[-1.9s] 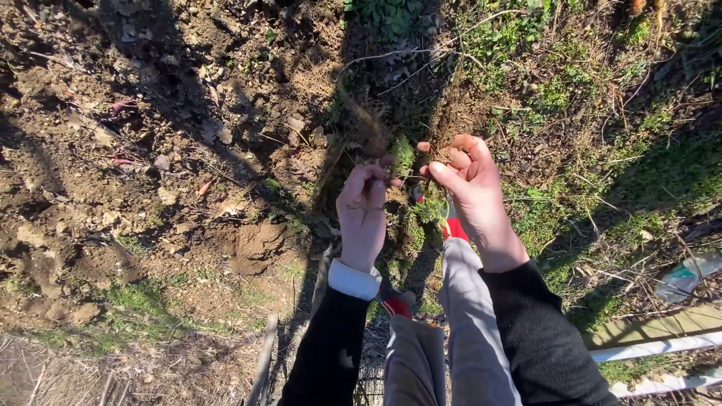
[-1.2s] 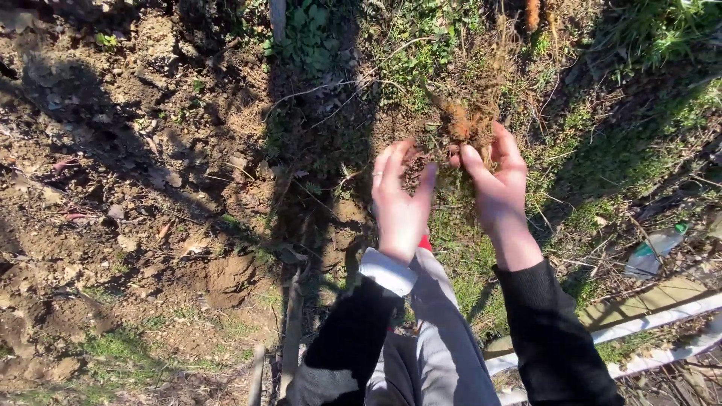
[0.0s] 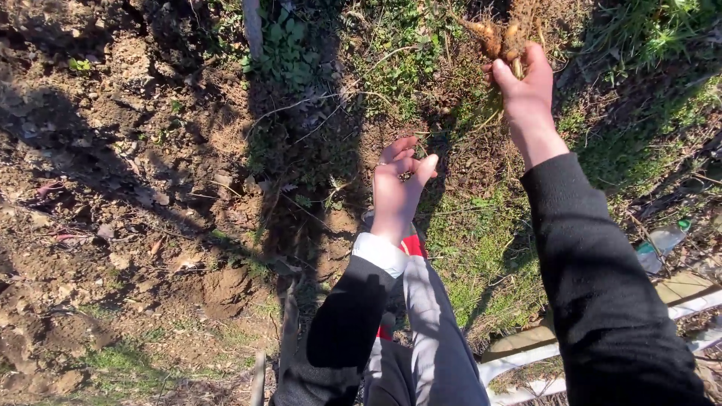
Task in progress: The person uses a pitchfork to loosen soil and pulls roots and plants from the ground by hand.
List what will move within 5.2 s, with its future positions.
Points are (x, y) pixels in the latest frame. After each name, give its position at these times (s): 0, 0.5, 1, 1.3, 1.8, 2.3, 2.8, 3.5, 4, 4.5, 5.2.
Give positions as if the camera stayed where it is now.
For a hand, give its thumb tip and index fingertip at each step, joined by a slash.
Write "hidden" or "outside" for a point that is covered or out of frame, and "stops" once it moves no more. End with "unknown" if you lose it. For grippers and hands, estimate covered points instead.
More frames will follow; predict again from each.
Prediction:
wooden-handled pitchfork: (289, 329) (289, 329) (289, 329) (289, 329) (279, 375) outside (251, 395) outside stops
thin carrot with green top: hidden hidden hidden hidden hidden hidden (270, 241) (240, 297) (254, 292) (258, 278) (286, 264)
clump of weeds and soil: hidden hidden hidden hidden hidden hidden (269, 245) (239, 299) (251, 294) (254, 283) (248, 282)
left hand: (435, 162)/(432, 161) (389, 192)/(388, 180) (370, 217)/(370, 217) (324, 272)/(325, 265) (289, 328)/(280, 322) (292, 357)/(301, 344) (291, 369)/(294, 366) (247, 362)/(258, 344) (267, 319)/(268, 295) (271, 305)/(262, 289) (260, 301)/(250, 293)
right hand: (498, 65)/(502, 48) (537, 43)/(526, 30) unknown

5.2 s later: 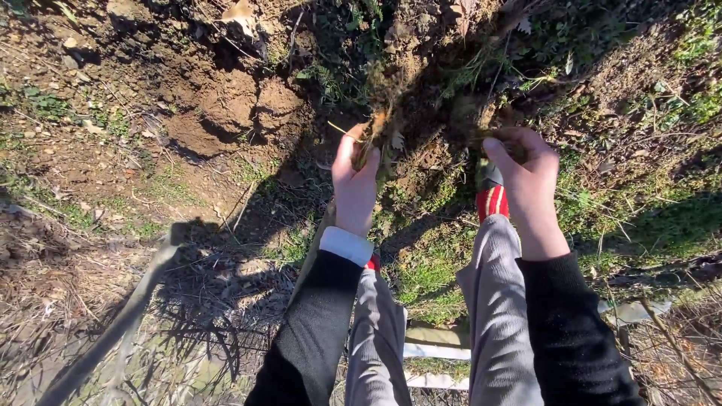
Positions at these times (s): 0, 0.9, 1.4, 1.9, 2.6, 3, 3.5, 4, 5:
thin carrot with green top: (472, 122) (430, 135) (420, 125) (457, 123) (438, 69) (396, 122) (375, 131) (616, 103) hidden
clump of weeds and soil: (381, 113) (370, 128) (390, 120) (402, 119) hidden hidden hidden hidden hidden
left hand: (374, 150)/(370, 130) (366, 153)/(370, 136) (394, 169)/(382, 138) (397, 150)/(384, 126) outside (358, 134)/(353, 116) (374, 123)/(366, 109) (433, 115)/(432, 78) (634, 132)/(641, 140)
right hand: (487, 141)/(493, 133) (434, 150)/(436, 135) (425, 153)/(430, 146) (465, 148)/(462, 139) (433, 114)/(423, 107) (412, 153)/(416, 135) (407, 168)/(409, 165) (630, 126)/(628, 122) outside

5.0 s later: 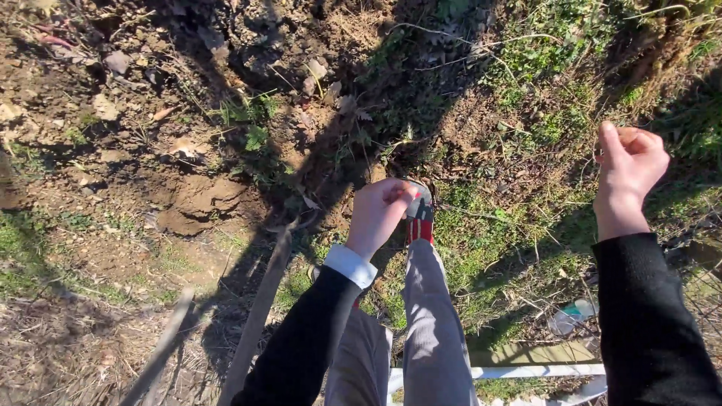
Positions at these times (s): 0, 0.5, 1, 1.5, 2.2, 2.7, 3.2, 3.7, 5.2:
wooden-handled pitchfork: (262, 307) (262, 307) (248, 390) outside outside outside (166, 368) (224, 319) (236, 305)
left hand: (412, 191)/(420, 196) (218, 320)/(223, 309) outside outside outside outside outside outside/(230, 393) outside
right hand: (602, 123)/(610, 139) (339, 268)/(352, 251) (242, 343)/(251, 339) outside (168, 371)/(175, 378) (149, 383)/(157, 393) (131, 331)/(138, 330) (213, 322)/(218, 322) (207, 376)/(215, 368)

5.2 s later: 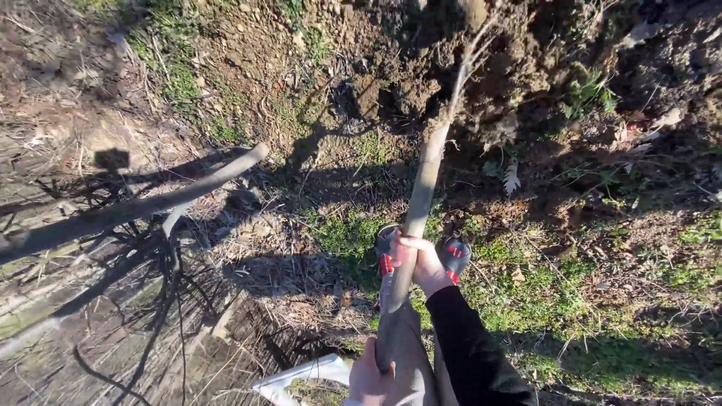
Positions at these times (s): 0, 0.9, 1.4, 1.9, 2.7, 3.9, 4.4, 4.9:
wooden-handled pitchfork: (421, 203) (340, 109) (311, 47) (354, 47) (395, 89) (376, 105) (354, 112) (355, 99)
left hand: (389, 364)/(380, 348) (319, 241)/(309, 242) (296, 166)/(275, 176) (333, 152)/(320, 149) (370, 210)/(363, 204) (340, 273)/(337, 258) (334, 300)/(327, 290) (345, 304)/(331, 304)
right hand: (399, 241)/(399, 240) (335, 98)/(339, 98) (310, 30)/(321, 29) (349, 52)/(353, 48) (372, 95)/(380, 94) (336, 122)/(342, 133) (325, 123)/(337, 124) (320, 115)/(340, 114)

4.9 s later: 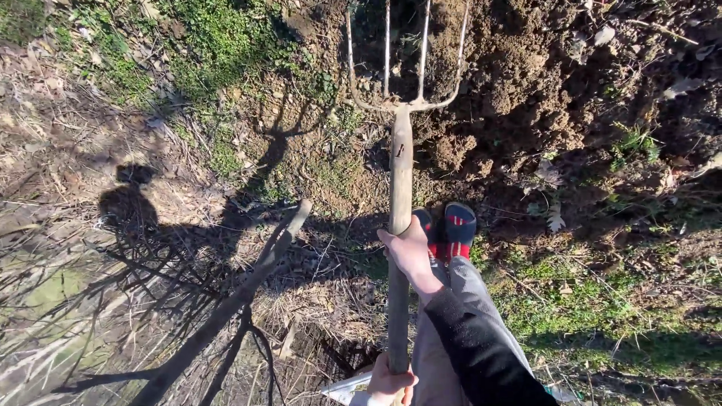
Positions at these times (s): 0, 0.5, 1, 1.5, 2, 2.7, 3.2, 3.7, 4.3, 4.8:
wooden-handled pitchfork: (400, 194) (451, 201) (434, 195) (423, 240) (349, 247) (275, 244) (315, 192) (335, 208) (370, 170) (392, 161)
left hand: (419, 379)/(407, 380) (443, 375)/(435, 357) (434, 366)/(422, 369) outside outside outside/(296, 367) (320, 326)/(321, 301) (366, 332)/(351, 329) (400, 313)/(402, 302) (419, 297)/(417, 286)
right hand: (379, 232)/(395, 225) (429, 221)/(443, 216) (413, 213)/(427, 208) (401, 267)/(410, 264) (339, 238)/(349, 223) (275, 235)/(277, 239) (309, 198)/(314, 205) (329, 206)/(336, 202) (357, 219)/(367, 216) (386, 212)/(389, 208)

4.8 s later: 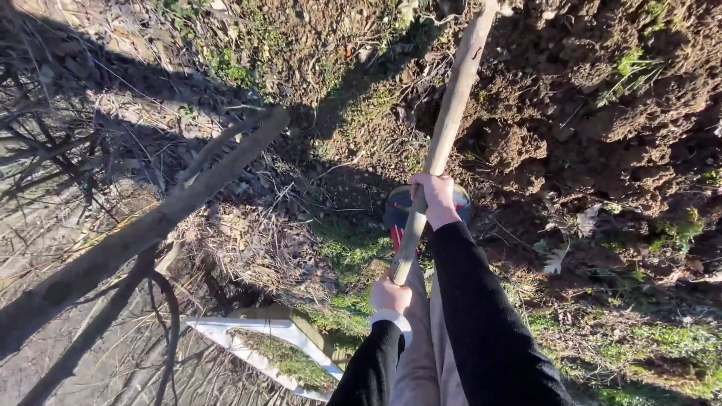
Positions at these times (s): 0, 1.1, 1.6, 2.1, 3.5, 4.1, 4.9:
wooden-handled pitchfork: (448, 122) (491, 153) (424, 227) (392, 288) (391, 205) (406, 175) (415, 229)
left hand: (399, 291)/(396, 275) (384, 387)/(371, 356) unknown
right hand: (411, 181)/(419, 178) (438, 275)/(442, 260) (374, 312)/(386, 317) (353, 306)/(367, 325) (350, 236)/(363, 242) (379, 198)/(389, 197) (396, 299)/(396, 299)

